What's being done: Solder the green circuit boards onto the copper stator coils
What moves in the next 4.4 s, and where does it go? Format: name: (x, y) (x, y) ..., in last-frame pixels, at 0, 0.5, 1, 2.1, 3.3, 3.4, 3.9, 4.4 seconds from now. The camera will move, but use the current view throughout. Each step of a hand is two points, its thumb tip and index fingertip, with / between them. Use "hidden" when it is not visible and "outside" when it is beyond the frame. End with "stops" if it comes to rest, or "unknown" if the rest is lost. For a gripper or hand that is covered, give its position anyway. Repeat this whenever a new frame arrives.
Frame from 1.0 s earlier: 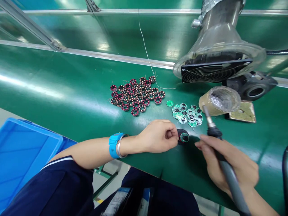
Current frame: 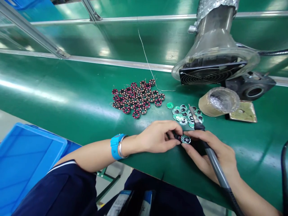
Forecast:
soldering iron: (212, 155) (210, 156) (203, 155) (210, 159) (204, 136) (203, 136) (224, 156) (209, 158)
stator coil with green board attached: (184, 139) (185, 140) (128, 115) (133, 126) stops
round green circuit board: hidden hidden hidden hidden hidden hidden (193, 137) (184, 140)
left hand: (178, 143)/(183, 137) (183, 145)/(184, 143) (130, 120)/(128, 116) (175, 139)/(182, 139) (180, 145)/(190, 138) (180, 145)/(189, 137) (175, 135)/(180, 144) (179, 144)/(181, 135)
right hand: (186, 144)/(189, 133) (187, 146)/(188, 134) (187, 151)/(187, 140) (194, 145)/(192, 137) (190, 128)/(194, 123) (191, 126)/(193, 122) (196, 140)/(204, 139) (186, 146)/(190, 139)

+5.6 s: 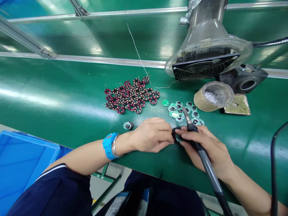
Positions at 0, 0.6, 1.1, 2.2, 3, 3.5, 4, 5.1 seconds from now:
soldering iron: (201, 153) (202, 153) (199, 153) (237, 168) (226, 177) (231, 160) (203, 149) (201, 153)
left hand: (171, 139)/(173, 142) (176, 137)/(177, 139) (175, 136)/(175, 137) (173, 136)/(173, 135) (173, 137)/(172, 135) (173, 137)/(173, 135) (172, 136)/(173, 137) (175, 136)/(174, 137)
right hand: (184, 142)/(182, 137) (183, 142)/(182, 133) (184, 142)/(178, 133) (218, 163)/(219, 146) (209, 165)/(205, 158) (211, 149)/(211, 134) (183, 138)/(181, 129) (184, 139)/(178, 133)

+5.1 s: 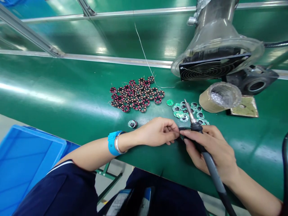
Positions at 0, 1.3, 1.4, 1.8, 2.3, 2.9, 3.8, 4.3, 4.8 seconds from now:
soldering iron: (206, 154) (233, 168) (234, 168) (217, 154) (209, 149) (208, 153) (234, 167) (232, 165) (213, 154)
left hand: (179, 135)/(178, 137) (177, 137)/(176, 139) (176, 138)/(176, 139) (177, 141)/(176, 137) (182, 141)/(184, 132) (182, 138)/(179, 138) (176, 137)/(176, 137) stops
right hand: (189, 139)/(183, 133) (220, 161)/(213, 155) (225, 164)/(217, 156) (193, 141)/(190, 134) (189, 138)/(189, 131) (190, 141)/(187, 136) (217, 157)/(212, 151) (218, 157)/(212, 150) (191, 140)/(189, 133)

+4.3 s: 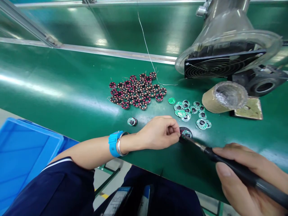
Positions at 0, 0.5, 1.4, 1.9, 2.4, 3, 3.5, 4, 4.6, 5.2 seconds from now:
soldering iron: (236, 169) (216, 157) (225, 156) (212, 157) (208, 152) (209, 154) (232, 160) (218, 136) (220, 146) (204, 150)
copper stator coil: (185, 135) (185, 135) (193, 137) (184, 137) (178, 136) (156, 129) (139, 123) stops
round green circuit board: (186, 134) (186, 135) (195, 137) (186, 137) (178, 136) (156, 128) (139, 123) stops
copper stator coil: hidden hidden hidden hidden hidden hidden (186, 135) (187, 137) (186, 136) (180, 134)
round green circuit board: hidden hidden hidden hidden hidden hidden (206, 125) (202, 123) (195, 134) (183, 136)
left hand: (176, 135)/(177, 136) (176, 136)/(178, 137) (186, 138)/(187, 135) (180, 139)/(185, 136) (176, 141)/(171, 139) (147, 119)/(141, 108) (181, 135)/(183, 139) (189, 144)/(190, 137) (179, 138)/(180, 142) (180, 141)/(186, 129)
right hand: (221, 160)/(216, 153) (192, 141)/(192, 134) (198, 142)/(199, 132) (188, 140)/(189, 132) (190, 147)/(190, 133) (191, 147)/(190, 134) (210, 138)/(212, 130) (203, 129)/(205, 128) (194, 139)/(201, 136) (187, 141)/(188, 140)

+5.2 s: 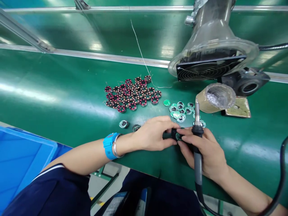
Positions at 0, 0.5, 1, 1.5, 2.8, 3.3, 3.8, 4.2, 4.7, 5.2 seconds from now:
soldering iron: (198, 150) (201, 152) (199, 153) (202, 151) (207, 157) (231, 175) (228, 177) (230, 176) (214, 158) (203, 146)
left hand: (176, 142)/(181, 130) (174, 138)/(174, 137) (173, 134)/(176, 138) (171, 135)/(175, 135) (174, 133)/(177, 136) (173, 134)/(176, 136) (173, 134)/(175, 136) (173, 133)/(175, 135) (173, 134)/(175, 136) (178, 140)/(179, 140)
right hand: (182, 141)/(183, 140) (185, 143)/(182, 135) (186, 143)/(180, 133) (187, 144)/(184, 133) (191, 144)/(184, 135) (220, 167)/(213, 152) (212, 162)/(208, 158) (216, 167)/(210, 161) unknown

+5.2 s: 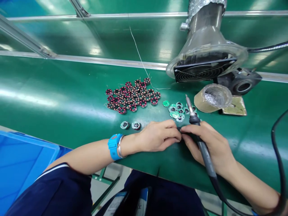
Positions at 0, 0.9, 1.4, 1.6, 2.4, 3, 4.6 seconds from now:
soldering iron: (202, 143) (200, 146) (205, 151) (209, 153) (224, 160) (213, 151) (227, 156)
left hand: (178, 139)/(178, 139) (180, 139)/(177, 136) (172, 136)/(173, 136) (173, 136)/(173, 137) (173, 136)/(172, 137) (173, 137)/(173, 135) (172, 136)/(173, 139)
right hand: (186, 134)/(183, 131) (186, 136)/(180, 134) (192, 142)/(185, 131) unknown

